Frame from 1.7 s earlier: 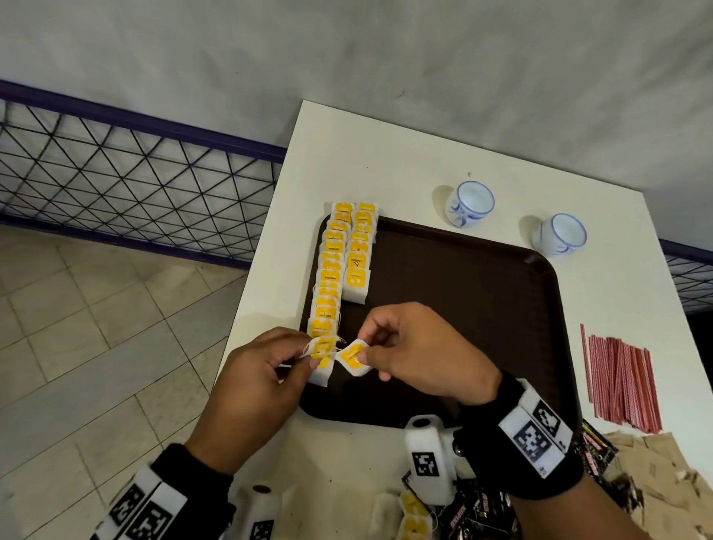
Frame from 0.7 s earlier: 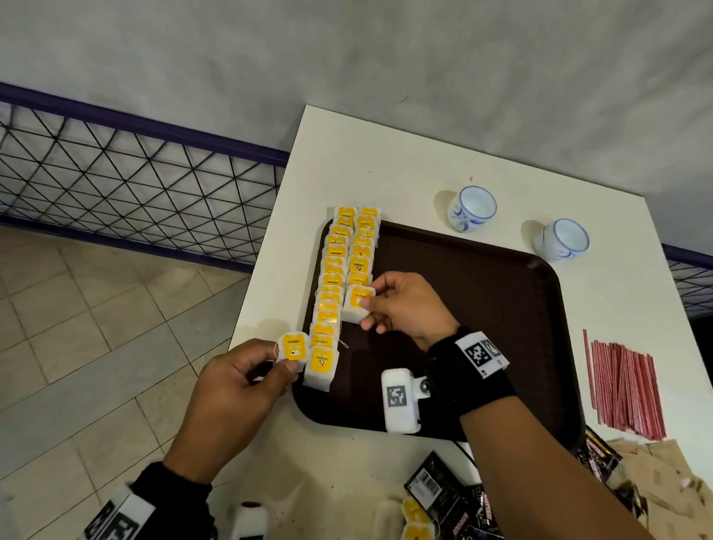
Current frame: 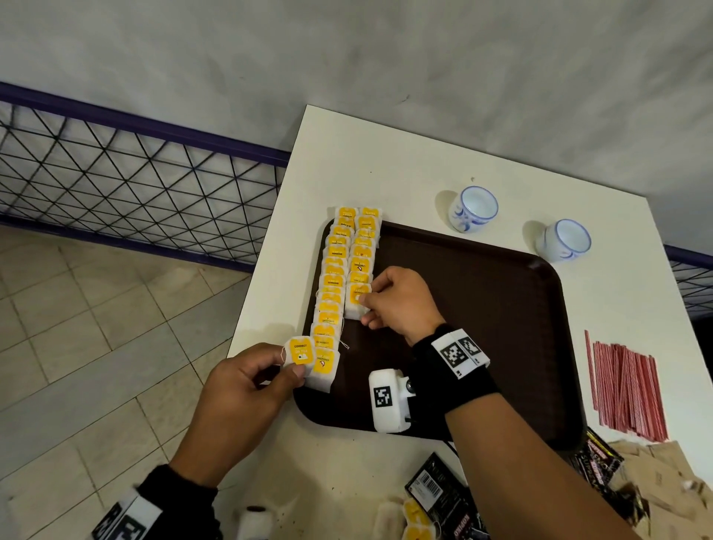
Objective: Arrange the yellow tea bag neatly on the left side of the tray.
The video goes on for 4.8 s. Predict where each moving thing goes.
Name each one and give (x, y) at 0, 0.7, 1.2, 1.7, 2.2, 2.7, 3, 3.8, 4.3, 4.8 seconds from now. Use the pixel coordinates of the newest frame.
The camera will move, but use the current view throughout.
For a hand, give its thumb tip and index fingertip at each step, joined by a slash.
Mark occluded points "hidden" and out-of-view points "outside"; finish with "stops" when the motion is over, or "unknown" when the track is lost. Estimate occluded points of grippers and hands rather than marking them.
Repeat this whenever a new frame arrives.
yellow tea bag: (301, 352) (346, 351) (362, 323) (357, 309) stops
bunch of yellow tea bags: (417, 520) (417, 520) (417, 520) (417, 520) outside outside (402, 524) (342, 455) (320, 451) (302, 448)
yellow tea bag: hidden hidden hidden hidden hidden hidden hidden (372, 453) (393, 404) (379, 358)
left hand: (303, 373)/(305, 361) (335, 363)/(343, 357) (317, 411)/(328, 398) (361, 499)/(370, 475) outside/(422, 491) outside (407, 535)/(412, 509) (378, 470)/(377, 448) (354, 466)/(361, 437) (339, 464)/(344, 435)
right hand: (363, 298)/(371, 291) (352, 347)/(355, 343) (368, 320)/(373, 317) (379, 319)/(394, 314) (430, 477)/(437, 470) (452, 478)/(460, 471) (432, 496)/(434, 482) (380, 445)/(386, 439) (404, 392)/(405, 389) (386, 359)/(391, 352)

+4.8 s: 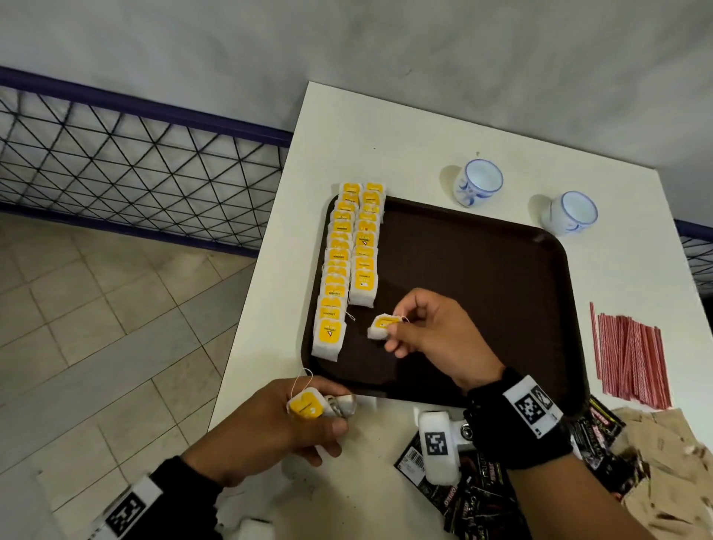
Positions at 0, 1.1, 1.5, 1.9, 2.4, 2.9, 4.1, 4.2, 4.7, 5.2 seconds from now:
bunch of yellow tea bags: (311, 405) (306, 405) (308, 401) (325, 399) (338, 405) (313, 397) (322, 387) (325, 388) (317, 369) (318, 373)
yellow tea bag: (384, 326) (356, 299) stops
yellow tea bag: hidden hidden hidden hidden (336, 382) (370, 334) (351, 305) stops
yellow tea bag: hidden hidden hidden hidden hidden hidden (351, 391) (352, 389) (354, 369) (358, 373)
left hand: (347, 424)/(351, 399) (345, 427)/(349, 401) (346, 423)/(353, 398) (358, 425)/(360, 411) (364, 423)/(369, 410) (341, 405)/(354, 394) (340, 403)/(354, 363) (343, 404)/(356, 366) (334, 379)/(346, 365) (345, 380)/(355, 370)
right hand: (391, 328)/(396, 322) (365, 297)/(372, 292) (367, 293)/(377, 293) (334, 380)/(333, 361) (347, 370)/(350, 367) (387, 325)/(386, 322) (347, 371)/(346, 358) (351, 379)/(347, 360) (361, 376)/(368, 368) (353, 368)/(357, 363)

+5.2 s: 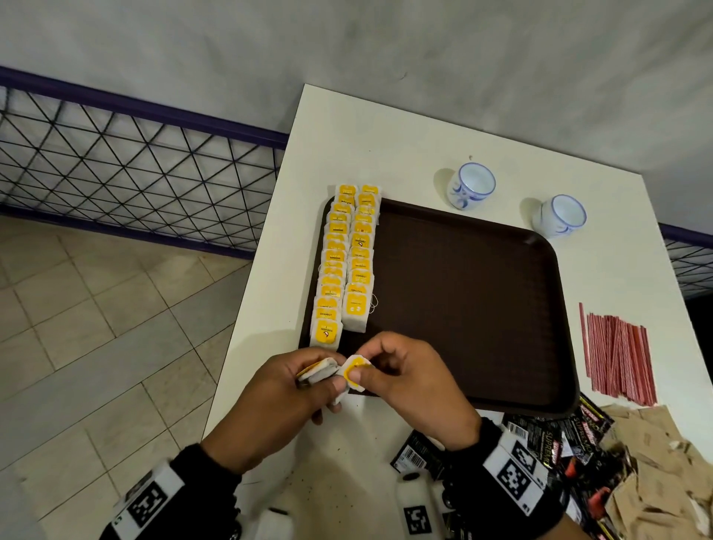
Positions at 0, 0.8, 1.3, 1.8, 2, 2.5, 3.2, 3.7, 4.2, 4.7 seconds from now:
bunch of yellow tea bags: (317, 372) (303, 370) (304, 372) (306, 372) (314, 376) (315, 382) hidden hidden hidden hidden
yellow tea bag: (355, 372) (380, 339) (358, 336) (353, 320) (354, 320) (354, 313) stops
yellow tea bag: hidden hidden hidden hidden hidden (333, 379) (355, 346) (359, 346) (352, 335) hidden
left hand: (342, 379)/(353, 370) (328, 379)/(335, 371) (327, 382)/(334, 372) (331, 387)/(337, 371) (333, 394)/(342, 373) (342, 385)/(351, 371) (331, 386)/(343, 377) (326, 389)/(337, 366) (330, 395)/(337, 365) (345, 407)/(342, 348)
right hand: (351, 367)/(354, 362) (386, 335)/(386, 336) (363, 330)/(368, 326) (355, 317)/(361, 312) (354, 313)/(371, 304) (328, 383)/(327, 360) (363, 340)/(369, 337) (364, 340)/(366, 338) (353, 327)/(356, 323) (333, 357)/(327, 345)

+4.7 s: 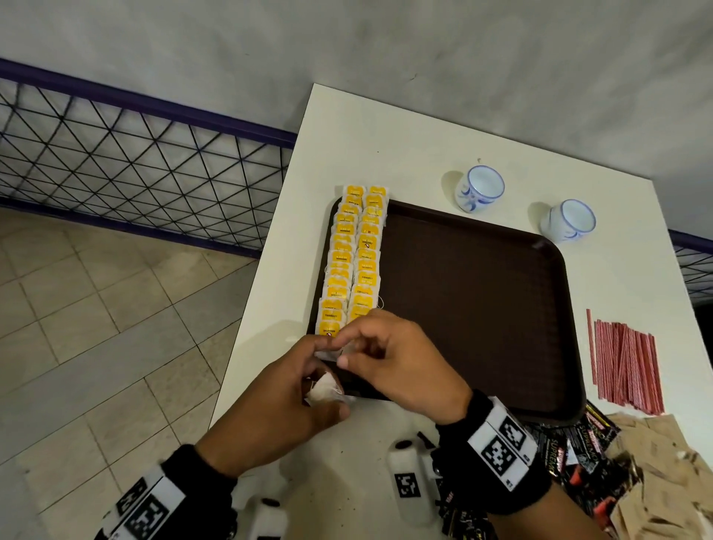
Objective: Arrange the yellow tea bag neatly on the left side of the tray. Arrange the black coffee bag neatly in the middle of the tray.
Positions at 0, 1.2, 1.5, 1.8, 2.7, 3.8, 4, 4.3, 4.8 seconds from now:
yellow tea bag: (326, 390) (364, 368) (362, 367) (364, 362) (354, 357) stops
bunch of black coffee bags: hidden hidden hidden hidden hidden (491, 532) (502, 537) (505, 534) outside
left hand: (350, 410)/(348, 350) (365, 381)/(372, 368) (366, 379)/(371, 372) (356, 377)/(364, 367) (318, 386)/(326, 369) (428, 502)/(422, 448) (467, 524)/(453, 437) outside/(485, 444) outside/(497, 519)
right hand: (339, 360)/(333, 347) (369, 375)/(366, 361) (366, 367)/(372, 366) (373, 358)/(377, 357) (359, 349)/(366, 347) outside/(560, 529) outside/(544, 539) outside/(524, 523) outside/(520, 523)

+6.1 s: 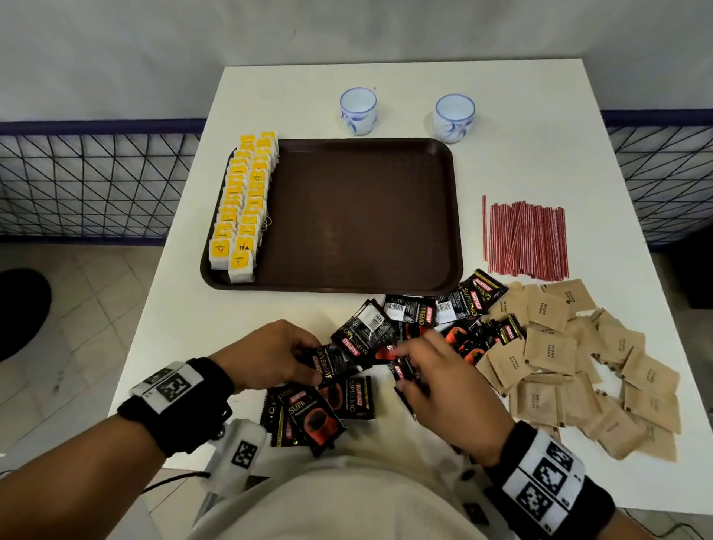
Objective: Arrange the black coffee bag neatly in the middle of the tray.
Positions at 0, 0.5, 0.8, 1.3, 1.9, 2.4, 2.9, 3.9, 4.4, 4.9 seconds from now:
bunch of black coffee bags: (315, 399) (286, 385) (300, 371) (269, 332) hidden hidden hidden hidden hidden (234, 290)
black coffee bag: (351, 397) (322, 367) (338, 340) (330, 270) hidden hidden hidden hidden (300, 143) (300, 143)
black coffee bag: (362, 332) (306, 330) (315, 305) (276, 272) hidden hidden hidden hidden hidden (243, 227)
left hand: (320, 380)/(323, 373) (290, 357)/(296, 350) (304, 334)/(311, 325) (269, 302)/(272, 287) unknown
right hand: (397, 383)/(391, 354) (373, 355)/(371, 325) (355, 339)/(363, 330) (354, 261)/(352, 257) unknown

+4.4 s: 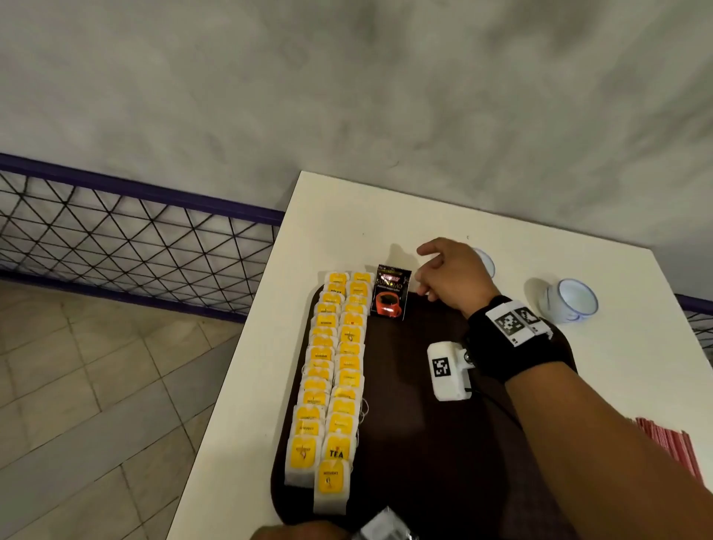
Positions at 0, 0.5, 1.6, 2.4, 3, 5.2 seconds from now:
black coffee bag: hidden (374, 472) (422, 478) hidden hidden (389, 307)

